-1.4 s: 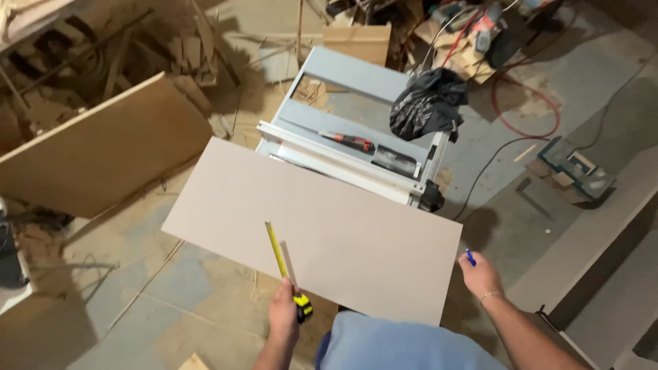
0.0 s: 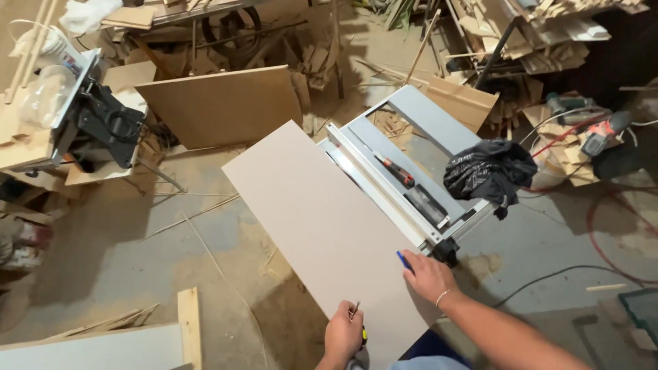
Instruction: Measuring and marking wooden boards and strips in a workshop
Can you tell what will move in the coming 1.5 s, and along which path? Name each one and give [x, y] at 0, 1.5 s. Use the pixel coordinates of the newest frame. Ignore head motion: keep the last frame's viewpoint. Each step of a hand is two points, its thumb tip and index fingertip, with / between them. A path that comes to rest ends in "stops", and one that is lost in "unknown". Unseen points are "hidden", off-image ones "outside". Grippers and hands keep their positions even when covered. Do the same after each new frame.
black and yellow tape measure: [362, 335] [426, 304]
black cloth with white lettering: [489, 173] [421, 256]
left hand: [358, 312]/[355, 316] [499, 285]/[437, 253]
right hand: [407, 272]/[404, 252] [452, 271]/[425, 263]

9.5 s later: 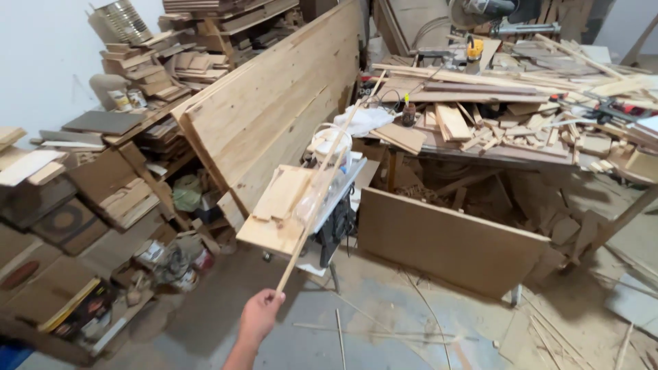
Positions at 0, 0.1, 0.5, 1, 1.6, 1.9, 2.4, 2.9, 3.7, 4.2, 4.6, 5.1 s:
long thin wooden strip: [317, 206] [328, 242] outside outside outside outside outside outside outside hidden hidden outside
left hand: [283, 296]/[283, 302] [292, 330]/[298, 336] outside outside outside outside outside outside outside outside outside outside

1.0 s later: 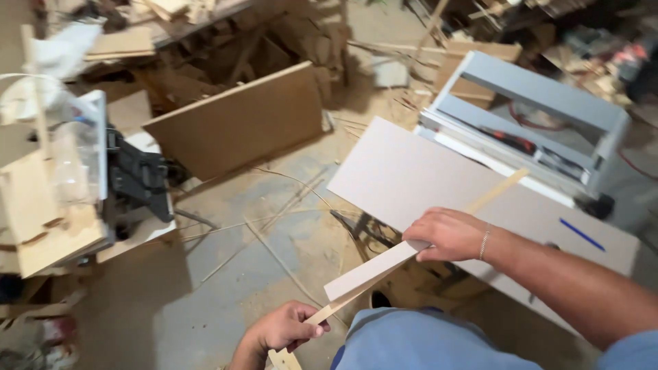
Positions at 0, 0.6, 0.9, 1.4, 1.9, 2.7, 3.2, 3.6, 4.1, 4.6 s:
black and yellow tape measure: [552, 249] [552, 249] [552, 249] [552, 262] [516, 272] hidden hidden [561, 286] [552, 281] [505, 276]
long thin wooden strip: [422, 245] [496, 256] [479, 212] [464, 183] [533, 162] [586, 165] [597, 174] [619, 224] [493, 155] [492, 188]
short laminated board strip: [372, 269] [417, 286] [453, 249] [451, 224] [494, 218] [505, 269] [524, 280] [548, 298] [465, 258] [470, 255]
left hand: [323, 333]/[327, 334] [409, 311]/[403, 282] [440, 286]/[435, 275] [468, 258]/[461, 260] [505, 256]/[497, 253] [489, 298]/[493, 291] [495, 279]/[490, 275] [497, 276]/[501, 274] [472, 288]/[459, 291] [469, 283]/[463, 303]
right hand: [419, 261]/[408, 243] [448, 287]/[443, 277] [494, 251]/[486, 229] [543, 277]/[554, 254] [524, 287]/[499, 263] [530, 284]/[494, 265] [530, 296]/[506, 278] [526, 283]/[526, 284] [517, 273]/[525, 285] [485, 250]/[475, 260]

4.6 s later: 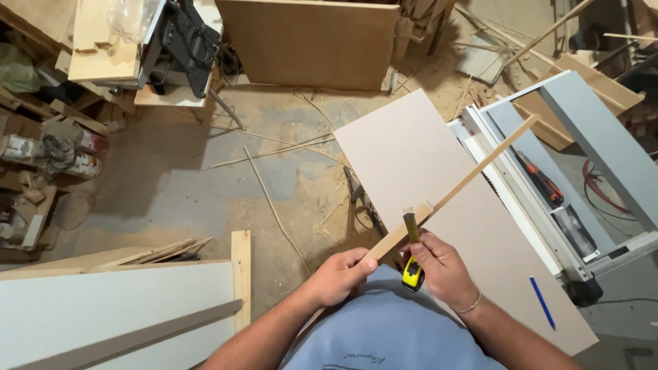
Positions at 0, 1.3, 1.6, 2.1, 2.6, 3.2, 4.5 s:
black and yellow tape measure: [413, 273] [416, 266] [416, 266] [434, 286] [430, 288] [426, 292] [425, 297]
long thin wooden strip: [452, 192] [456, 186] [455, 186] [440, 188] [437, 190] [435, 190] [433, 195]
short laminated board strip: [394, 238] [401, 230] [400, 229] [394, 224] [392, 225] stops
left hand: [375, 259]/[362, 273] [381, 266]/[375, 246] [380, 265]/[375, 245] [375, 259]/[365, 243] [377, 258]/[365, 243] [377, 261]/[364, 245] [377, 262]/[366, 248]
right hand: [413, 244]/[400, 248] [414, 233]/[404, 244] [413, 233]/[403, 243] [419, 249]/[418, 268] [421, 254]/[427, 272] [418, 261]/[425, 274] [419, 265]/[430, 280]

